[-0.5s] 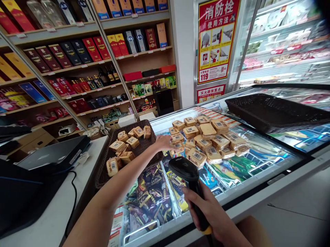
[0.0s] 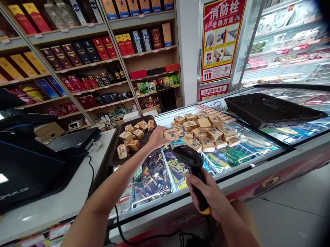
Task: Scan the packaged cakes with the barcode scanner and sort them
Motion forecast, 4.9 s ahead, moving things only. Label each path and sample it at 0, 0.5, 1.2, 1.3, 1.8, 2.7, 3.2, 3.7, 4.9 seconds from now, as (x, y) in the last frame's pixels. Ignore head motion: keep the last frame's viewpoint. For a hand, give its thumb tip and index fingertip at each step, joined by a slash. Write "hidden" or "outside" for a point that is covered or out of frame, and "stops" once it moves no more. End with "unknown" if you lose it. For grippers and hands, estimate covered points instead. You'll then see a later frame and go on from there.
black and yellow barcode scanner: (194, 170) (173, 191) (169, 174) (170, 170) (177, 161) (189, 173) (170, 195) (172, 188) (209, 163)
tan packaged cake: (171, 134) (146, 151) (140, 136) (136, 132) (136, 129) stops
tan packaged cake: (178, 131) (178, 131) (178, 131) (178, 131) (178, 131) (161, 138) (143, 151) (147, 145) (148, 138)
left hand: (169, 142)/(169, 132) (143, 160)/(143, 147) (142, 137)/(137, 136) (140, 132)/(134, 131) (164, 128)/(161, 127) (160, 146)/(160, 134) (140, 161)/(139, 148) (145, 154)/(142, 142) unknown
right hand: (185, 172)/(190, 175) (161, 196)/(169, 195) (159, 175)/(164, 177) (161, 169)/(166, 173) (171, 159)/(173, 164) (179, 175)/(183, 176) (157, 201)/(165, 196) (161, 191)/(167, 189) (202, 161)/(202, 164)

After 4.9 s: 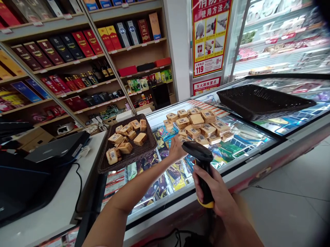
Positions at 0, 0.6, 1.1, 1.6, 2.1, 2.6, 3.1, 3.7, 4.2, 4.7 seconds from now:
black and yellow barcode scanner: (202, 166) (189, 187) (175, 200) (172, 189) (176, 172) (207, 164) (198, 173) (182, 190) (180, 193) (176, 181)
tan packaged cake: hidden (159, 161) (151, 164) (150, 156) (136, 131) (132, 135) stops
tan packaged cake: hidden (182, 137) (182, 137) (182, 137) (182, 137) (177, 135) (172, 133) (150, 152) (150, 153) (131, 127)
right hand: (194, 165)/(195, 167) (178, 193)/(185, 189) (164, 214)/(171, 205) (163, 198)/(169, 193) (169, 174)/(174, 174) (199, 165)/(202, 171) (190, 175)/(195, 178) (174, 191)/(179, 196) (172, 196)/(175, 197) (169, 181)/(172, 181)

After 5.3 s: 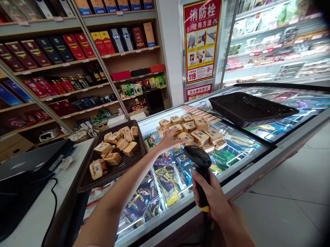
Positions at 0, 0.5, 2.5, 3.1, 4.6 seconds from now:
black and yellow barcode scanner: (201, 169) (203, 169) (219, 174) (178, 201) (239, 184)
tan packaged cake: (186, 139) (182, 139) (120, 161) stops
tan packaged cake: (176, 129) (176, 129) (173, 129) (153, 158) (128, 148)
left hand: (183, 141)/(179, 130) (186, 146)/(177, 134) (177, 135)/(171, 125) (153, 167)/(150, 150) (204, 159)/(193, 136)
right hand: (192, 169)/(195, 174) (195, 164)/(196, 168) (214, 169)/(212, 176) (167, 199)/(174, 207) (235, 178)/(228, 185)

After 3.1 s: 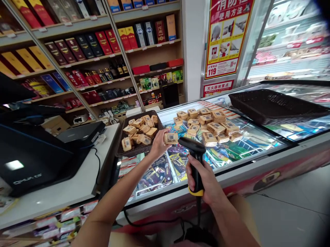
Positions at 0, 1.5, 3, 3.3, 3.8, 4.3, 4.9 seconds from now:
black and yellow barcode scanner: (195, 159) (247, 157) (179, 164) (193, 160) (241, 160) (214, 162) (184, 175)
tan packaged cake: (171, 139) (150, 129) stops
tan packaged cake: (209, 139) (209, 135) (137, 127) stops
tan packaged cake: (193, 130) (193, 130) (193, 130) (193, 130) (192, 127) (183, 139) (164, 149)
left hand: (171, 145)/(170, 130) (216, 145)/(208, 125) (143, 132)/(134, 121) (166, 127)/(164, 121) (200, 134)/(190, 123) (180, 146)/(179, 129) (160, 158)/(158, 139)
right hand: (188, 155)/(191, 165) (244, 151)/(237, 158) (171, 162)/(174, 166) (187, 157)/(188, 162) (236, 154)/(231, 159) (207, 158)/(207, 163) (175, 176)/(179, 178)

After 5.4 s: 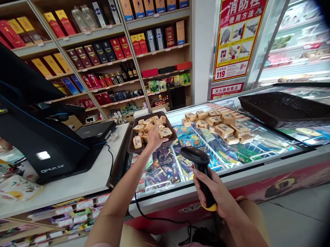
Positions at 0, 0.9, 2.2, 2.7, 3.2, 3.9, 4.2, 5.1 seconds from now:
black and yellow barcode scanner: (201, 170) (266, 161) (201, 174) (207, 170) (255, 164) (240, 167) (211, 176) (201, 175)
tan packaged cake: (224, 130) (220, 127) (147, 136) (149, 137) (151, 137) (151, 137) (151, 137) hidden
tan packaged cake: hidden hidden (230, 136) (230, 136) (230, 136) (200, 146) (179, 153) hidden
left hand: (166, 139)/(161, 126) (228, 133)/(217, 120) (154, 140)/(141, 132) (150, 137)/(148, 129) (222, 135)/(218, 128) (200, 155)/(201, 133) (177, 164)/(179, 139) unknown
right hand: (193, 170)/(195, 174) (261, 155)/(254, 162) (195, 171)/(196, 178) (200, 166)/(199, 171) (250, 157)/(241, 161) (234, 164)/(230, 167) (206, 176)/(205, 178) (195, 174)/(195, 177)

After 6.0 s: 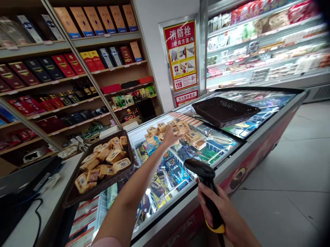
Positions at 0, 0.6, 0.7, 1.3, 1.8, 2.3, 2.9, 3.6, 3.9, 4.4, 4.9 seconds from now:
black and yellow barcode scanner: (206, 185) (193, 189) (181, 195) (140, 232) (156, 217) (201, 182) (203, 153) (126, 184) (137, 178) (184, 164) (170, 166)
tan packaged cake: (174, 130) (165, 147) (157, 157) (125, 186) (94, 170) (100, 163) stops
tan packaged cake: hidden hidden hidden (195, 140) (195, 140) (195, 140) (184, 139) (98, 154) (90, 155) (99, 151) (99, 151)
tan packaged cake: hidden hidden hidden (175, 135) (175, 135) (175, 135) (175, 135) (175, 135) (175, 135) (174, 132) (160, 140)
left hand: (184, 137)/(175, 126) (169, 160)/(164, 140) (159, 172)/(157, 148) (127, 202)/(123, 171) (111, 164)/(99, 156) (180, 149)/(174, 140) (186, 147)/(179, 132) (110, 155)/(98, 153) (109, 148)/(101, 148) (176, 137)/(169, 130) (158, 147)/(155, 136)
right hand: (199, 183)/(200, 191) (185, 189)/(189, 195) (173, 198)/(179, 201) outside/(140, 234) (145, 226)/(155, 220) (192, 183)/(196, 188) (198, 145)/(199, 153) (119, 178)/(126, 186) (131, 172)/(138, 180) (179, 158)/(181, 169) (164, 162)/(168, 169)

